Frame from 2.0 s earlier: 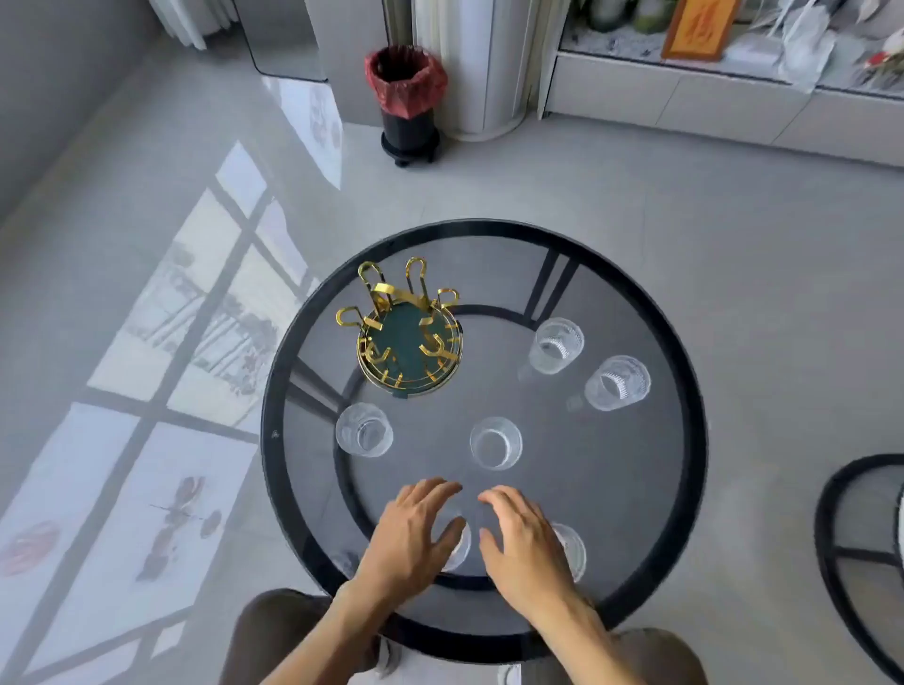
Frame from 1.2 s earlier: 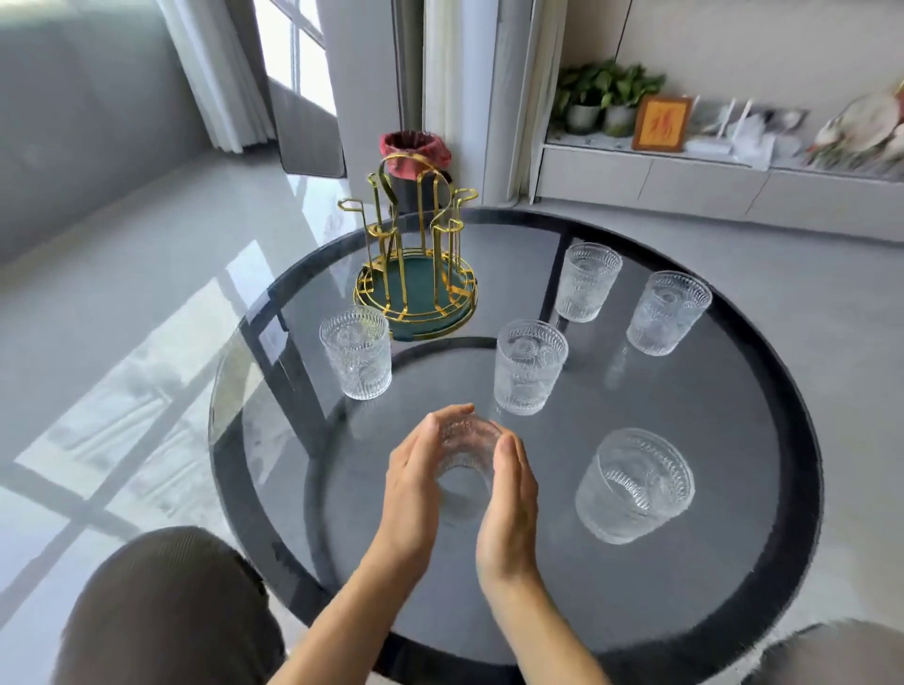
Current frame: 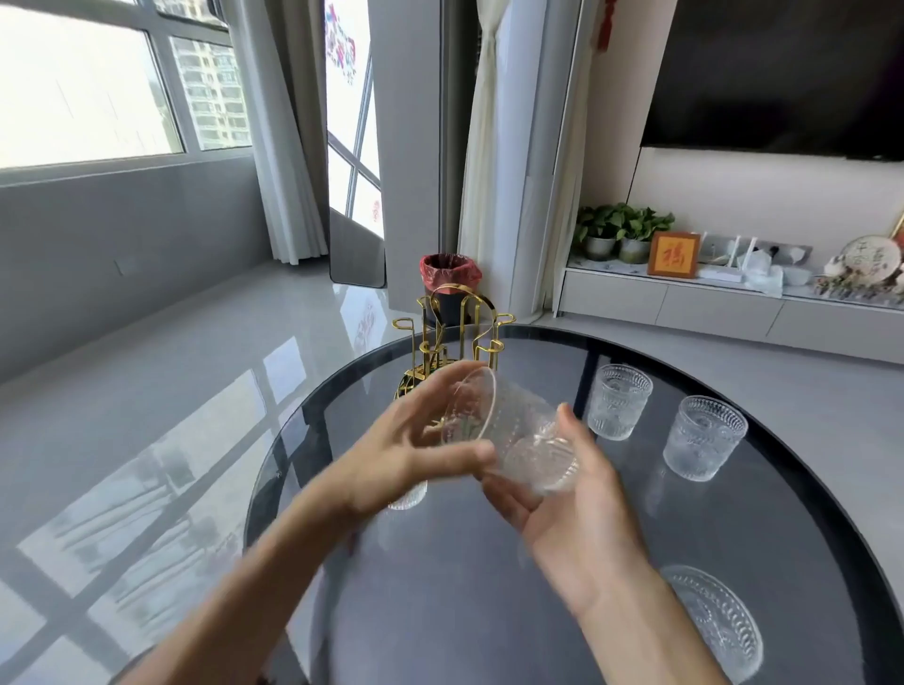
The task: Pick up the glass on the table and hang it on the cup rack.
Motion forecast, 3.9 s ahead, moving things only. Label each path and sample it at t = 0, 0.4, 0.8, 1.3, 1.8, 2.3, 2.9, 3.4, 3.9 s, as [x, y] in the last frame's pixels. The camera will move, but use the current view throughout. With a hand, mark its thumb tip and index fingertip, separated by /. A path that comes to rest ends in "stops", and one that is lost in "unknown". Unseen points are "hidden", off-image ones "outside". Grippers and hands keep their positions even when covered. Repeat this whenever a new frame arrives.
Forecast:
clear ribbed glass: [511, 431] [521, 324] [487, 373] stops
clear ribbed glass: [408, 496] [408, 496] [408, 496] [408, 496] [406, 453] [462, 392] [523, 295] [510, 325] [515, 335]
left hand: [491, 447]/[493, 372] [457, 301]/[474, 282] [442, 314]/[475, 283] [459, 337]/[443, 297] [432, 458]/[399, 404] [433, 400]/[424, 369] [466, 298]/[477, 292] [463, 300]/[476, 293] [585, 468]/[558, 397]
right hand: [546, 406]/[511, 411] [508, 312]/[545, 284] [472, 367]/[484, 341] [487, 381]/[498, 333] [493, 412]/[485, 398] [490, 353]/[498, 354] [517, 294]/[522, 266] [507, 335]/[497, 310] [612, 424]/[591, 407]

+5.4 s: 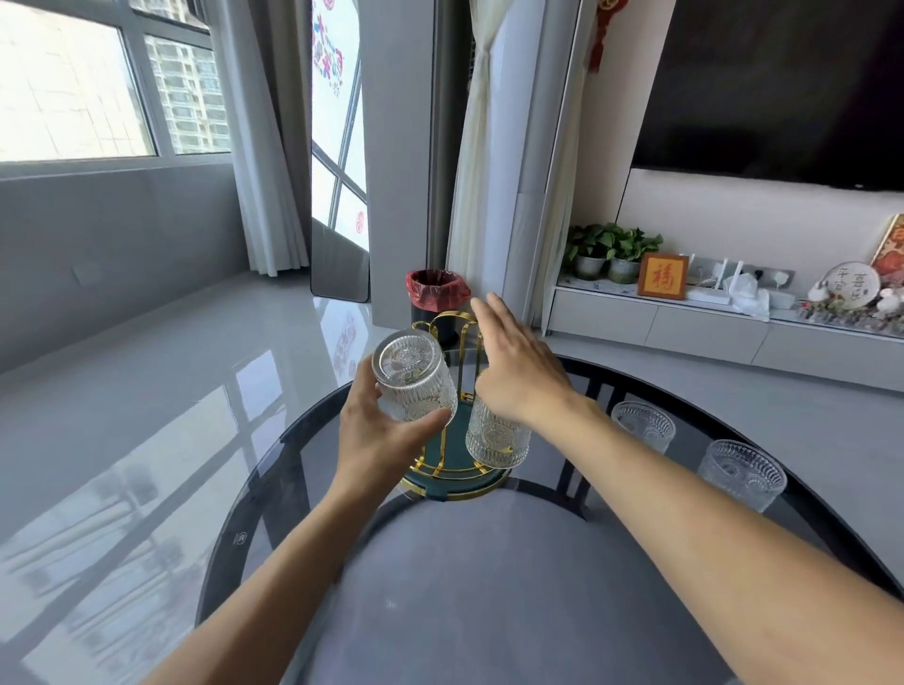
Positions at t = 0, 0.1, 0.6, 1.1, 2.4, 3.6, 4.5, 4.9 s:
clear ribbed glass: [414, 377] [419, 382] [427, 418] stops
clear ribbed glass: outside outside outside outside [366, 313] [394, 378] stops
clear ribbed glass: [740, 477] [740, 477] [740, 477] [740, 477] [740, 477] [740, 477] [740, 477] [703, 497]
left hand: [450, 413]/[411, 360] [451, 421]/[417, 363] [451, 457]/[415, 397] [496, 508]/[479, 438] [383, 298]/[342, 266] [390, 397]/[389, 306] [649, 581]/[599, 511] [656, 564]/[608, 503]
right hand: [496, 375]/[475, 298] [492, 373]/[469, 298] [498, 381]/[471, 306] [645, 679]/[620, 601] [497, 326]/[487, 293] [545, 390]/[539, 351] [695, 490]/[770, 470] [669, 493]/[698, 483]

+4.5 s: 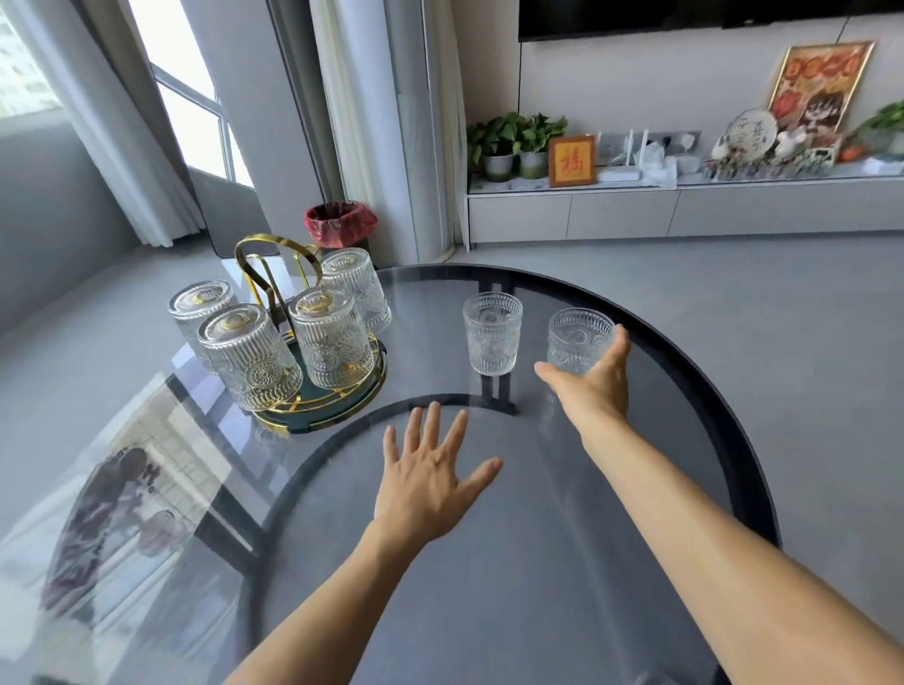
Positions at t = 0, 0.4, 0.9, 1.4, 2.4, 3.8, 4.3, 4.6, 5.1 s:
clear ribbed glass: [579, 343] [517, 370] [223, 304] [126, 209] [256, 279] [253, 276] [253, 276] [253, 276] hidden
clear ribbed glass: [492, 333] [492, 333] [492, 333] [492, 333] [492, 333] [492, 333] [462, 315] [381, 182] [295, 195]
left hand: [496, 458]/[461, 407] [479, 442]/[448, 398] [182, 296]/[233, 298] [118, 174]/[80, 177] [255, 273]/[259, 244] [429, 466]/[427, 443] [413, 466]/[420, 448] [253, 258]/[262, 239] [233, 266]/[251, 231]
right hand: [544, 366]/[614, 330] [483, 374]/[527, 359] [235, 300]/[291, 276] [261, 232]/[253, 232] [269, 235]/[258, 235] [475, 362]/[524, 320] [438, 331]/[475, 289] [353, 182]/[402, 151] [277, 193]/[306, 158]

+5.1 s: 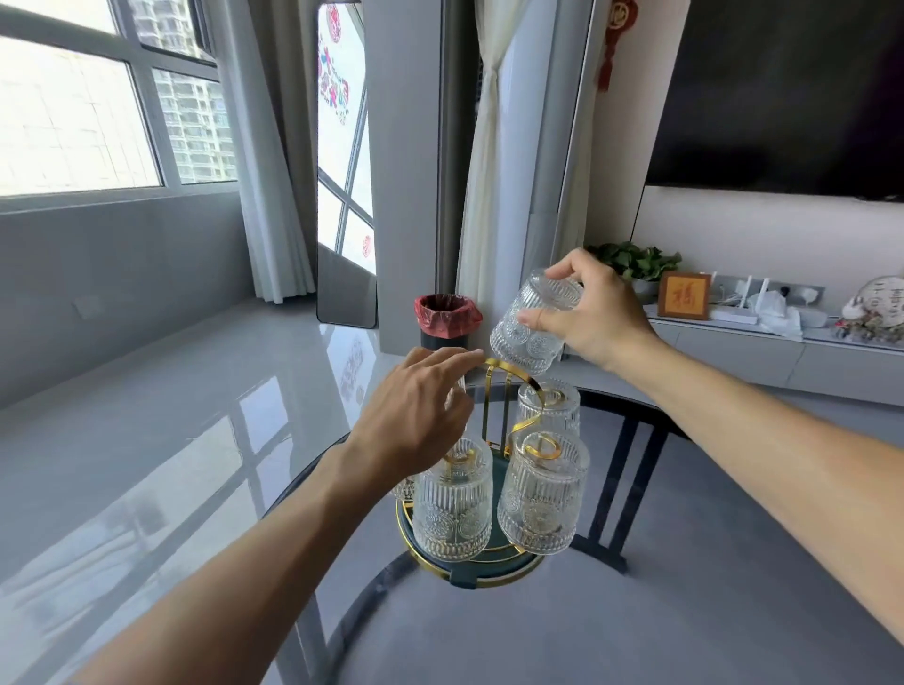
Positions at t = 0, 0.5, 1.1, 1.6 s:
clear ribbed glass: [535, 322] [495, 385] [504, 396] [504, 396]
right hand: [518, 317]/[550, 287] [489, 395]/[497, 357] [521, 402]/[531, 380] [542, 411]/[554, 390]

